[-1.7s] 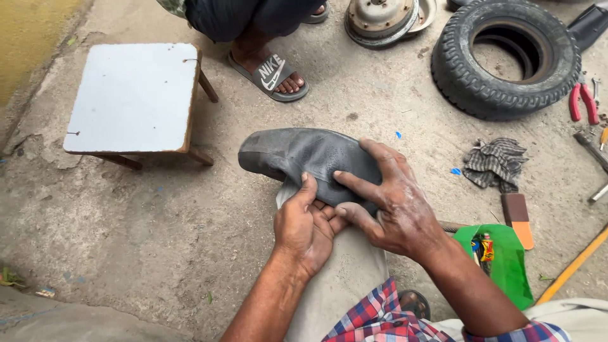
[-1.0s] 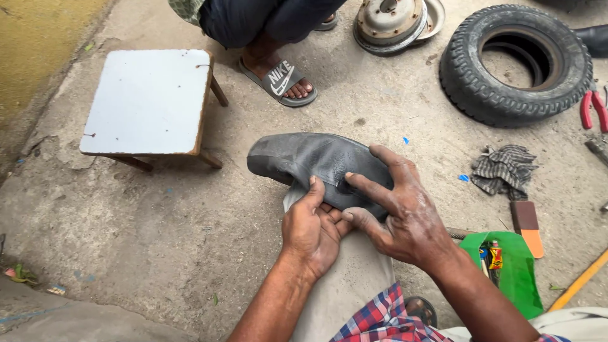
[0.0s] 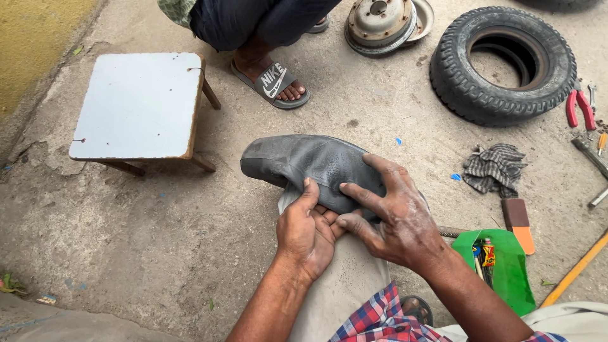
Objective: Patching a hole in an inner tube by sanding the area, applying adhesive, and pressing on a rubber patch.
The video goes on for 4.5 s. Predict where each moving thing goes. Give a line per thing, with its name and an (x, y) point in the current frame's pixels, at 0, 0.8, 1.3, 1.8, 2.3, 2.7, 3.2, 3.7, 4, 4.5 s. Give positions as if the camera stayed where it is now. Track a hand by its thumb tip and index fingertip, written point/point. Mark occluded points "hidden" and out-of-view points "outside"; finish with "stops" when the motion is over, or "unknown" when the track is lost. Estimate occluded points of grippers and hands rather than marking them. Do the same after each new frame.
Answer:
dark grey deflated inner tube: (319, 171) (330, 172) (342, 173) (340, 169) (344, 168) (349, 165) (348, 185) (344, 176) stops
small round rubber patch: hidden hidden hidden hidden hidden (488, 233) (456, 197) (404, 227) (398, 233) (401, 241)
left hand: (308, 180)/(329, 178) (305, 181)/(328, 178) (293, 180)/(312, 173) (288, 181)/(301, 170) (294, 181)/(314, 177) (299, 174)/(323, 172) (310, 189)/(331, 189) (390, 244)/(382, 221) (390, 229)/(392, 217) (395, 244)/(400, 240)
right hand: (342, 224)/(344, 188) (352, 230)/(357, 193) (507, 247)/(510, 240) (478, 241)/(469, 226) (478, 241)/(476, 239) (491, 234)/(489, 228) (460, 199)/(459, 186) (412, 231)/(410, 201) (416, 244)/(412, 204) (419, 243)/(427, 200)

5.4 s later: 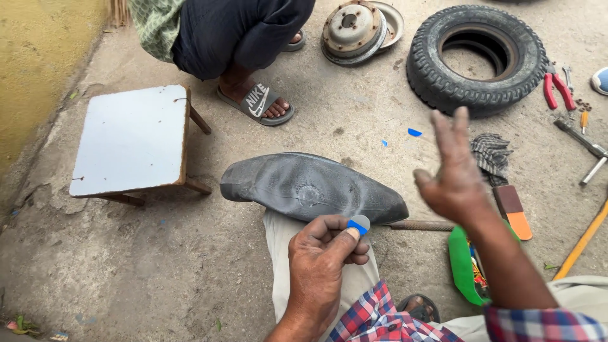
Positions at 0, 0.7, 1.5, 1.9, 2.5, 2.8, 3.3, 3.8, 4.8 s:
dark grey deflated inner tube: (312, 187) (312, 187) (312, 187) (312, 187) (312, 187) (312, 187) (299, 190) stops
small round rubber patch: (358, 225) (366, 219) (359, 225) (362, 230) (342, 225) (343, 220) (353, 209) (323, 200) (316, 201)
blue patch backing piece: (356, 229) (373, 214) (375, 217) (377, 219) (383, 134) stops
left hand: (356, 232)/(362, 227) (349, 222)/(345, 203) (351, 222)/(345, 208) (350, 224)/(343, 213) (330, 218)/(321, 210) (322, 222)/(318, 220) (293, 196)/(310, 199) (288, 197)/(311, 199) (286, 197)/(310, 199)
right hand: (421, 169)/(429, 132) (376, 215)/(371, 176) (371, 236)/(376, 205) (390, 216)/(393, 192) (356, 235)/(354, 216) (358, 227)/(352, 199) (362, 208)/(357, 176) (331, 195)/(324, 163) (326, 198)/(333, 154)

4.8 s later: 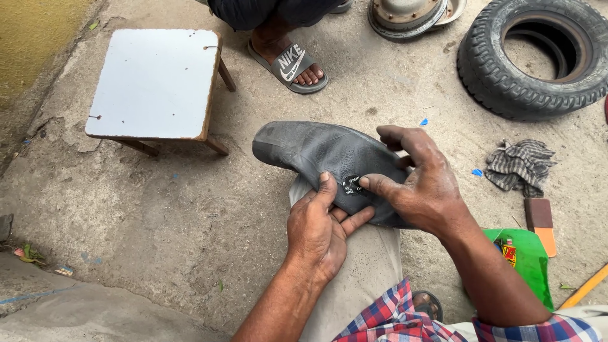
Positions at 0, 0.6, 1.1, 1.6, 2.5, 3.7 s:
dark grey deflated inner tube: (337, 166) (340, 166) (337, 163) (336, 162) (344, 169) (350, 164)
small round rubber patch: (352, 184) (341, 189) hidden hidden (345, 184) (352, 179)
left hand: (324, 175)/(345, 182) (329, 173)/(325, 184) (321, 170)/(322, 179) (325, 167)/(327, 179) (320, 158)/(322, 180) (325, 154)/(326, 182)
right hand: (366, 184)/(380, 136) (336, 190)/(369, 127) (323, 185)/(362, 126) (326, 190)/(373, 127) (341, 182)/(370, 127) (344, 172)/(378, 117)

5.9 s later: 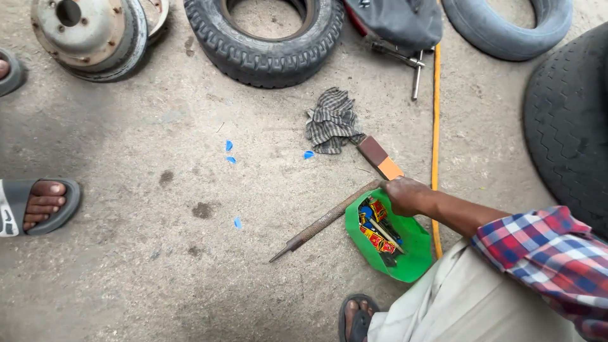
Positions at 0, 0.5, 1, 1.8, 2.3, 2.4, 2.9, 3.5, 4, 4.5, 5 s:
green plastic container of repair supplies: (388, 236) (467, 161) (502, 129) stops
long rusty metal file: (325, 220) (325, 220) (325, 220) (359, 210) (375, 182) (393, 148) (393, 91) stops
small black treaded tire: (264, 27) (264, 27) (264, 27) (264, 27) (267, 35) (271, 37) (293, 66) (285, 108) (296, 112) (252, 59) (244, 66)
striped grey rag: (333, 121) (333, 121) (333, 121) (333, 121) (333, 121) (333, 121) (333, 121) (369, 44) (262, 122) (313, 57) (309, 101)
right hand: (395, 205)/(384, 189) (491, 124)/(480, 116) (425, 67)/(427, 44) (363, 212)/(353, 200) (387, 209)/(375, 208) (404, 183)/(396, 183) (379, 167)/(401, 144) (372, 47)/(376, 41) (250, 107)/(269, 94) (311, 15)/(308, 13) (300, 84)/(309, 75)

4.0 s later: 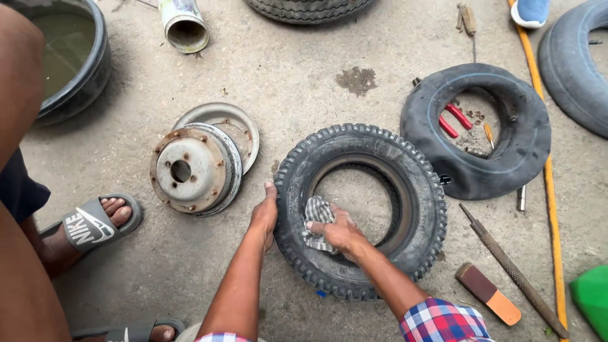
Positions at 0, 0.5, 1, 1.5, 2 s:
small black treaded tire: (359, 211) (325, 232) (314, 243) (313, 243) (323, 234)
striped grey rag: (321, 224) (402, 223) (382, 239) hidden hidden
left hand: (266, 182)/(273, 201) (360, 229)/(302, 138) (325, 263)/(307, 168) (322, 258)/(304, 169) (328, 253)/(311, 166)
right hand: (311, 226)/(333, 201) (410, 201)/(402, 183) (378, 235)/(388, 216) (326, 260)/(311, 241) (312, 248)/(302, 204)

